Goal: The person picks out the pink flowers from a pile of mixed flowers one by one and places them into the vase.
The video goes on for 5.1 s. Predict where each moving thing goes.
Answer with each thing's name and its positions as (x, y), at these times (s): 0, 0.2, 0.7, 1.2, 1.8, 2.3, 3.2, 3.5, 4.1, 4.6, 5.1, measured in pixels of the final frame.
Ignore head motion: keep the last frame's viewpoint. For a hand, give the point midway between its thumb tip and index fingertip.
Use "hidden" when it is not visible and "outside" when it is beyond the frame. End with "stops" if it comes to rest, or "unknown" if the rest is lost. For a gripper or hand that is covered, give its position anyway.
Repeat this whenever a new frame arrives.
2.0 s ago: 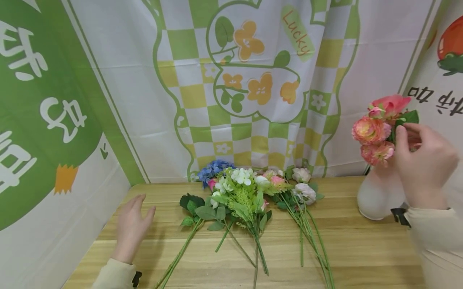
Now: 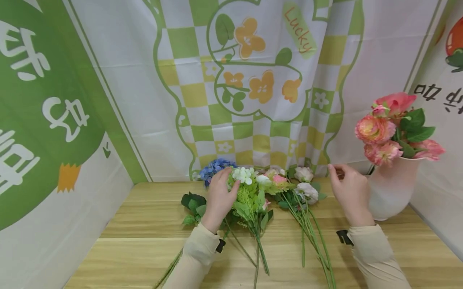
coral-pink peony stem with several blooms: (279, 182) (279, 182) (279, 182) (279, 182) (279, 178) (276, 174) (288, 177) (292, 175) (293, 166) (292, 159) (293, 151)
left hand: (231, 173) (240, 174) (265, 183) (272, 196) (276, 194) (274, 185) (279, 182) (282, 181) (280, 172) (282, 163) (284, 155)

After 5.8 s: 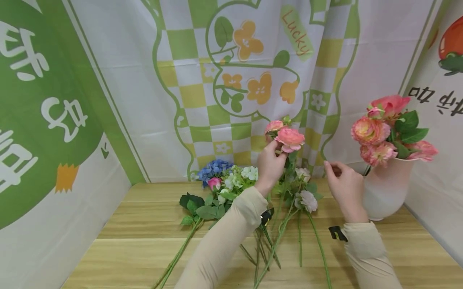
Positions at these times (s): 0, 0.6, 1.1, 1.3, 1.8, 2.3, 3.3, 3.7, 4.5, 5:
coral-pink peony stem with several blooms: (288, 144) (283, 143) (275, 145) (272, 146) (259, 149) (254, 153) (245, 154) (247, 155) (250, 155) (265, 147)
left hand: (280, 146) (270, 147) (263, 149) (260, 152) (251, 154) (246, 163) (241, 165) (243, 165) (244, 167) (233, 167)
right hand: (316, 163) (309, 158) (301, 156) (297, 156) (284, 158) (266, 166) (257, 168) (258, 169) (261, 168) (274, 161)

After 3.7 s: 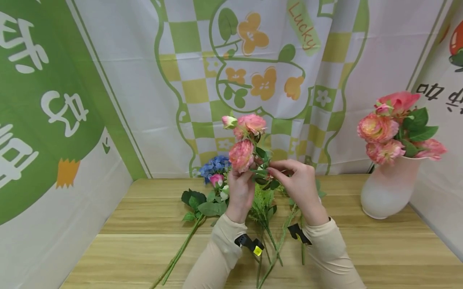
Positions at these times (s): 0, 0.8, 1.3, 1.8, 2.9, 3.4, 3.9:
coral-pink peony stem with several blooms: (251, 152) (253, 152) (269, 145) (285, 136) (322, 127) (343, 120) (370, 111)
left hand: (246, 163) (248, 164) (236, 164) (223, 171) (199, 182) (192, 187) (182, 188)
right hand: (261, 167) (265, 165) (278, 159) (291, 154) (320, 151) (340, 143) (364, 137)

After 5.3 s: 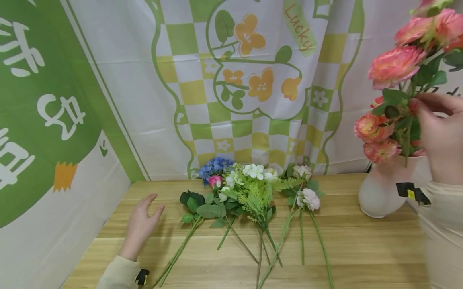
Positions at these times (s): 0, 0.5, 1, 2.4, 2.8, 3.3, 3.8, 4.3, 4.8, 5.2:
coral-pink peony stem with several blooms: (414, 66) (424, 49) (422, 52) (432, 84) (428, 90) (429, 97) (428, 101) (430, 105) stops
left hand: (155, 198) (155, 198) (152, 199) (152, 200) (151, 200) (152, 200) (152, 200) (151, 200) (146, 203) (147, 203)
right hand: (405, 96) (417, 80) (416, 80) (420, 111) (418, 117) (415, 125) (412, 130) (413, 133) (417, 136) (422, 136)

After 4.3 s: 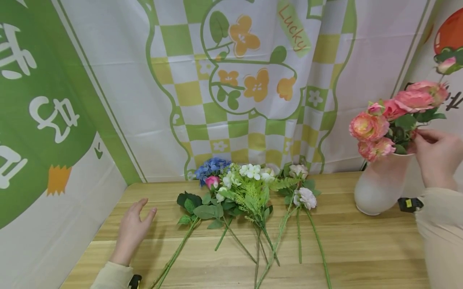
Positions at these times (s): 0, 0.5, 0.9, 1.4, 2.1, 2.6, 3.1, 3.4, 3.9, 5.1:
single bright pink rose: (213, 183) (213, 183) (213, 183) (213, 183) (213, 183) (213, 183) (213, 183) (213, 184) (212, 184) (209, 156)
left hand: (147, 202) (142, 205) (143, 205) (153, 198) (181, 189) (200, 187) (205, 192) (208, 195) (208, 195) (211, 167)
right hand: (406, 131) (409, 133) (415, 133) (437, 128) (369, 143) (335, 150) (312, 155) (305, 160) (299, 165) (295, 165)

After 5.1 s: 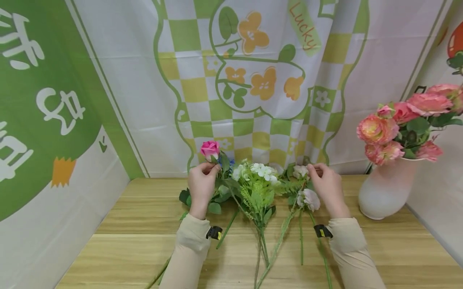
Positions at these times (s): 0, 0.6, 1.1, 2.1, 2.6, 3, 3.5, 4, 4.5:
single bright pink rose: (213, 153) (215, 149) (225, 147) (247, 151) (249, 152) (250, 152) (274, 137) (307, 121) (320, 117)
left hand: (214, 164) (219, 159) (230, 158) (249, 161) (251, 162) (252, 163) (243, 166) (237, 171) (218, 178)
right hand: (300, 166) (285, 164) (274, 162) (258, 168) (258, 169) (260, 168) (283, 154) (313, 140) (329, 135)

